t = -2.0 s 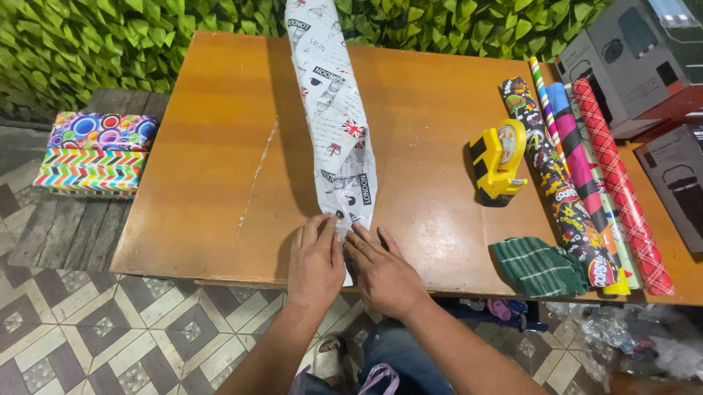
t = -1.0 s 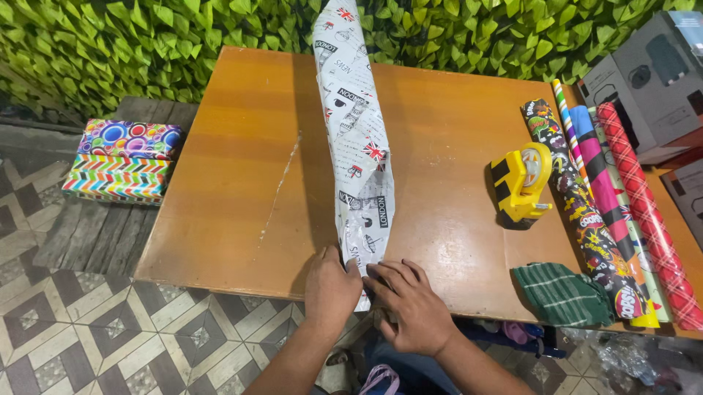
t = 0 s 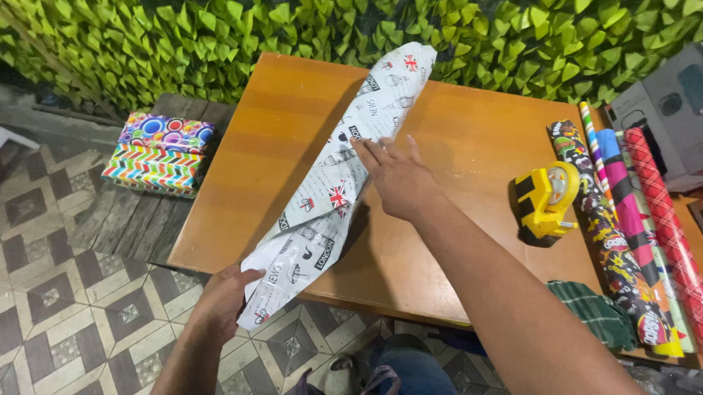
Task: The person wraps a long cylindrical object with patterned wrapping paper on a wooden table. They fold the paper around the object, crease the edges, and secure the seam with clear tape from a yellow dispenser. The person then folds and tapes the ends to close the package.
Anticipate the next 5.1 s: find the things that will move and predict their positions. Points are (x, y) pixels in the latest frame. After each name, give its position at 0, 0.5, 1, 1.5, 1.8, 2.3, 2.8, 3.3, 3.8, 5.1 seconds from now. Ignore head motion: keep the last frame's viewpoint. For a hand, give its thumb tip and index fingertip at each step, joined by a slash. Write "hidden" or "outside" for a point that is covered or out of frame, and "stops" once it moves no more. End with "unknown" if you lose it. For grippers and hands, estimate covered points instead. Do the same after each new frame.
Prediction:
long package in white London-print wrapping paper: (346, 170) (340, 170) (365, 186) (371, 181) (379, 187) (401, 145) (406, 135) (416, 131) (404, 143) (377, 145)
left hand: (263, 272)/(271, 264) (237, 274)/(245, 276) (242, 250)/(252, 250) (319, 222)/(296, 192) (326, 227)/(312, 217) (353, 224)/(353, 235) (351, 256)/(341, 236) (383, 277)/(389, 256) (426, 308)/(419, 275) (390, 227)/(410, 206)
right hand: (388, 184)/(353, 138) (370, 180)/(333, 139) (385, 215)/(393, 142) (417, 209)/(413, 146) (432, 169)/(414, 137) (404, 170)/(396, 143) (416, 153)/(405, 129) (393, 257)/(406, 238) (429, 257)/(423, 225) (404, 232)/(408, 217)

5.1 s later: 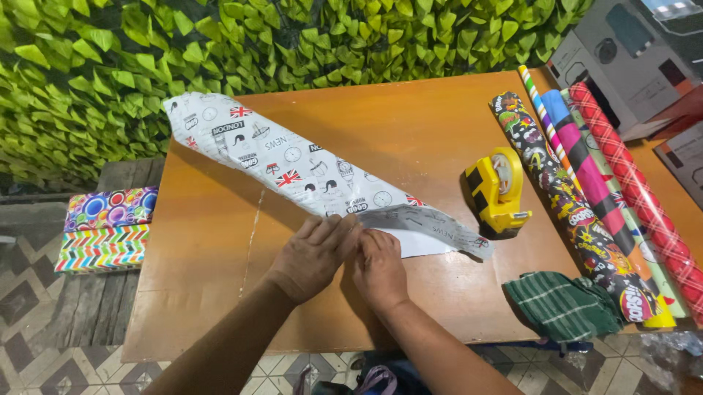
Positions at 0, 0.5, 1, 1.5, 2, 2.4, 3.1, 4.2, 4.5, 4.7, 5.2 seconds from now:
long package in white London-print wrapping paper: (302, 173) (302, 179) (293, 177) (249, 253) (249, 260) (247, 263) (308, 206) (302, 285) (289, 277) stops
left hand: (336, 256)/(351, 229) (353, 256)/(348, 241) (361, 224)/(352, 165) (315, 220)/(288, 199) (357, 250)/(336, 193) (350, 255)/(322, 190) (326, 195)/(247, 103) (350, 217)/(330, 214) (343, 201)/(346, 199) (346, 201)/(334, 190) (345, 206)/(333, 189)
right hand: (359, 251)/(358, 236) (359, 254)/(359, 243) (363, 255)/(358, 247) (371, 254)/(365, 243) (371, 253)/(368, 246) (368, 247)/(368, 234) (337, 153)/(328, 136) (343, 243)/(337, 237) (324, 251)/(321, 241) (316, 251)/(317, 244) (333, 249)/(329, 242)

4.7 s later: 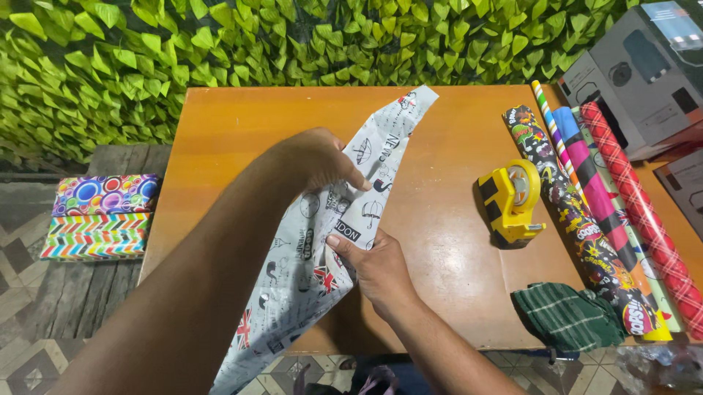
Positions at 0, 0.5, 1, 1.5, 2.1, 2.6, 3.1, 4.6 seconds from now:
long package in white London-print wrapping paper: (302, 266) (307, 267) (310, 268) (311, 279) (311, 286) (311, 291) (313, 295) (313, 305)
left hand: (366, 190)/(352, 179) (366, 195)/(352, 178) (368, 198)/(359, 183) (378, 210)/(371, 194) (384, 221)/(387, 198) (385, 225)/(387, 201) (388, 233)/(386, 211) (386, 248)/(386, 225)
right hand: (332, 238)/(331, 232) (350, 236)/(344, 230) (384, 213)/(372, 221) (417, 173)/(407, 179) (445, 148)/(441, 138) (464, 155)/(450, 139) (472, 163)/(478, 136) (469, 167)/(475, 152)

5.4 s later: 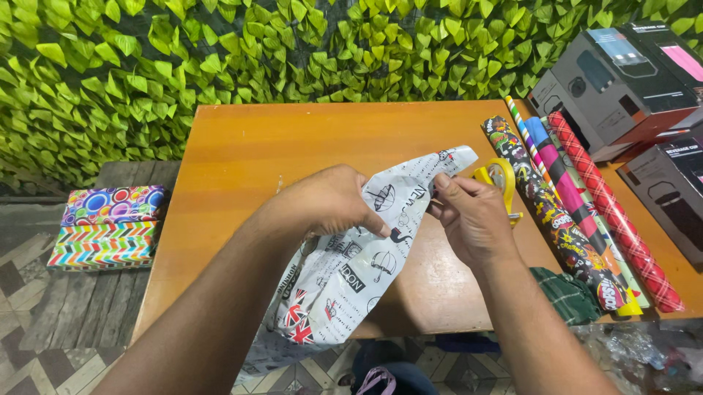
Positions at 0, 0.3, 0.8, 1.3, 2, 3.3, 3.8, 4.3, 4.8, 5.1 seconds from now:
long package in white London-print wrapping paper: (316, 294) (317, 293) (316, 288) (317, 260) (324, 248) (352, 221) (347, 231) (324, 243) (296, 217) (296, 204)
left hand: (385, 236)/(384, 217) (384, 235)/(381, 216) (383, 231)/(381, 214) (380, 163)/(369, 158) (366, 153)/(368, 168) (191, 301)/(191, 311) (202, 331)/(175, 328) (296, 320)/(288, 305) (275, 254)/(275, 254) (260, 230)/(269, 245)
right hand: (446, 176)/(434, 186) (450, 174)/(431, 176) (427, 190)/(417, 192) (371, 216)/(365, 204) (388, 196)/(383, 194) (439, 149)/(437, 143) (444, 178)/(445, 175) (418, 189)/(414, 187) (412, 163)/(395, 177) (405, 163)/(385, 172)

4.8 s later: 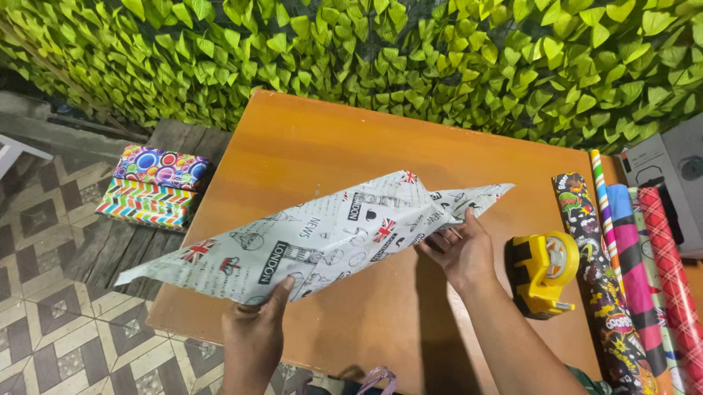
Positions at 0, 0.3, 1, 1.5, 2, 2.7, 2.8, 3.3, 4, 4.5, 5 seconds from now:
long package in white London-print wrapping paper: (324, 241) (326, 233) (371, 218) (372, 216) (389, 204) (393, 207) (393, 208) (390, 205) (388, 197) stops
left hand: (290, 285)/(291, 280) (281, 258)/(287, 273) (341, 295)/(346, 298) (301, 278)/(295, 270) (357, 280)/(344, 293) (398, 268)/(366, 274) (398, 269)/(365, 275) (406, 263)/(360, 214) (412, 249)/(403, 207) (411, 249)/(422, 205) (406, 247)/(415, 203)
right hand: (467, 210)/(444, 218) (459, 215)/(433, 213) (410, 206)/(422, 192) (381, 293)/(382, 290) (399, 266)/(420, 241) (427, 272)/(435, 265) (416, 273)/(436, 261) (403, 264)/(429, 243) (435, 270)/(436, 253) (426, 265)/(440, 257) (420, 258)/(433, 241)

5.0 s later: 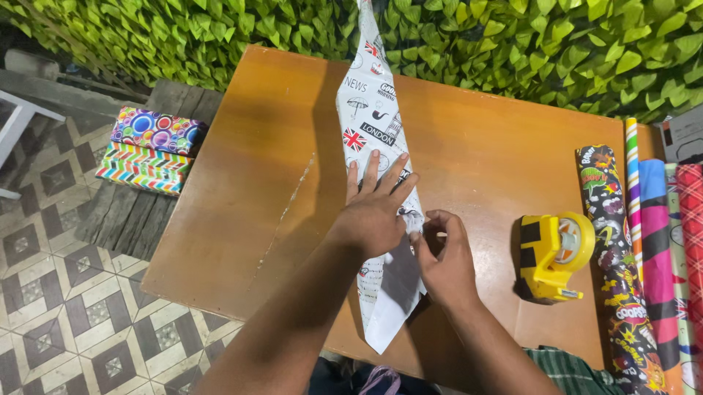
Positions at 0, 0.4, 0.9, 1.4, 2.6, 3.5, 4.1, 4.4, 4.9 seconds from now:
right hand: (413, 234)/(429, 216) (423, 252)/(435, 233) (409, 260)/(423, 218) (415, 225)/(423, 218) (411, 250)/(424, 248) (420, 270)/(429, 266) (414, 262)/(426, 263) (414, 266)/(432, 259) (423, 284)/(432, 274)

